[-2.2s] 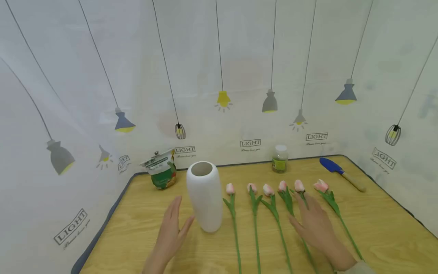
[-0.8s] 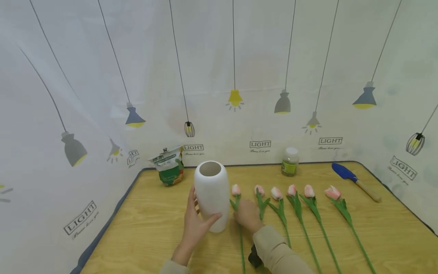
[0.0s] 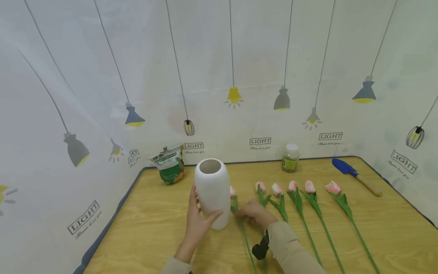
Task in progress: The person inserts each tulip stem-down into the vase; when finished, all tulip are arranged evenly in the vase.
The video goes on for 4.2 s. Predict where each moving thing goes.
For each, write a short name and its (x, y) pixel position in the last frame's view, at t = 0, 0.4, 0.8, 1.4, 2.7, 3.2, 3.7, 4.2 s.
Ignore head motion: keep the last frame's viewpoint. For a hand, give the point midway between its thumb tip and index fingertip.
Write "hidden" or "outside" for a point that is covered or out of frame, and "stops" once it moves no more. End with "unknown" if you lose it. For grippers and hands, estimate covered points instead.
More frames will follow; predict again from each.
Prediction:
pink tulip with green stem: (237, 213) (241, 208) (242, 203) (250, 172) (233, 104) (219, 152) (215, 158) (217, 161)
right hand: (239, 211) (243, 207) (242, 200) (249, 172) (233, 109) (220, 155) (217, 164) (225, 166)

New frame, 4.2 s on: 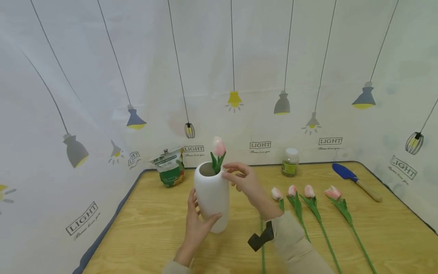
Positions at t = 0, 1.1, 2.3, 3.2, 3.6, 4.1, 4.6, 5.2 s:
pink tulip with green stem: (262, 225) (261, 210) (256, 194) (261, 121) (269, 100) (246, 114) (218, 158) (211, 167)
right hand: (225, 169) (264, 204) (253, 195) (256, 127) (264, 106) (242, 120) (218, 161) (218, 166)

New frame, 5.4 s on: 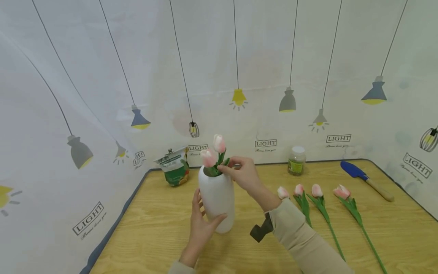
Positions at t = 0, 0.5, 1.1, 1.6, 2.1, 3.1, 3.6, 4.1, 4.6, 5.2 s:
pink tulip with green stem: (284, 195) (284, 195) (284, 195) (284, 195) (286, 217) (271, 193) (285, 138) (279, 99) (245, 111) (221, 155)
right hand: (223, 167) (232, 165) (287, 202) (289, 216) (285, 219) (270, 192) (280, 142) (274, 106) (243, 117) (222, 158)

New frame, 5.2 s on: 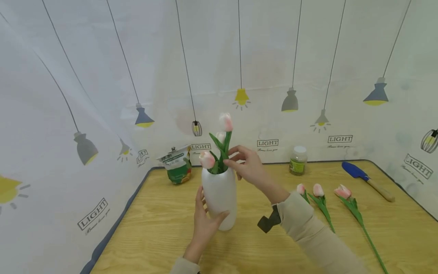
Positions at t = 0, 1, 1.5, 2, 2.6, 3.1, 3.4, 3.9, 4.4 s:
pink tulip with green stem: (304, 196) (304, 196) (304, 196) (304, 196) (304, 196) (302, 204) (300, 205) (286, 185) (270, 163)
right hand: (225, 156) (229, 161) (279, 176) (304, 209) (305, 210) (309, 214) (305, 213) (287, 188) (274, 165)

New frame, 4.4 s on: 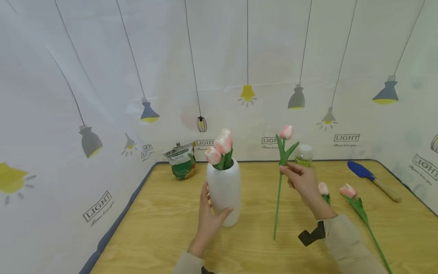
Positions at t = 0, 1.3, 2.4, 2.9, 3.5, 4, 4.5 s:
pink tulip with green stem: (283, 160) (265, 93) (230, 154) stops
right hand: (279, 163) (257, 103) (231, 159) (229, 159) (229, 160) (251, 160) (315, 187)

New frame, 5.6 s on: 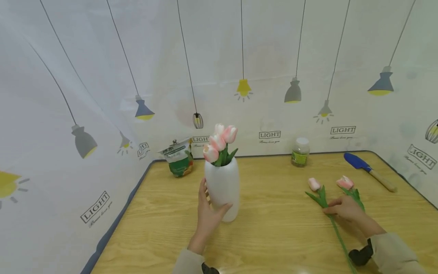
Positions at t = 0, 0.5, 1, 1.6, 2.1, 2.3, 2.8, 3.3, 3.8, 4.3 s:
pink tulip with green stem: (324, 204) (318, 179) (307, 127) (283, 97) (249, 103) (247, 110) (234, 124) (223, 152) stops
right hand: (321, 204) (313, 181) (299, 131) (276, 105) (246, 111) (242, 118) (228, 131) (224, 156) stops

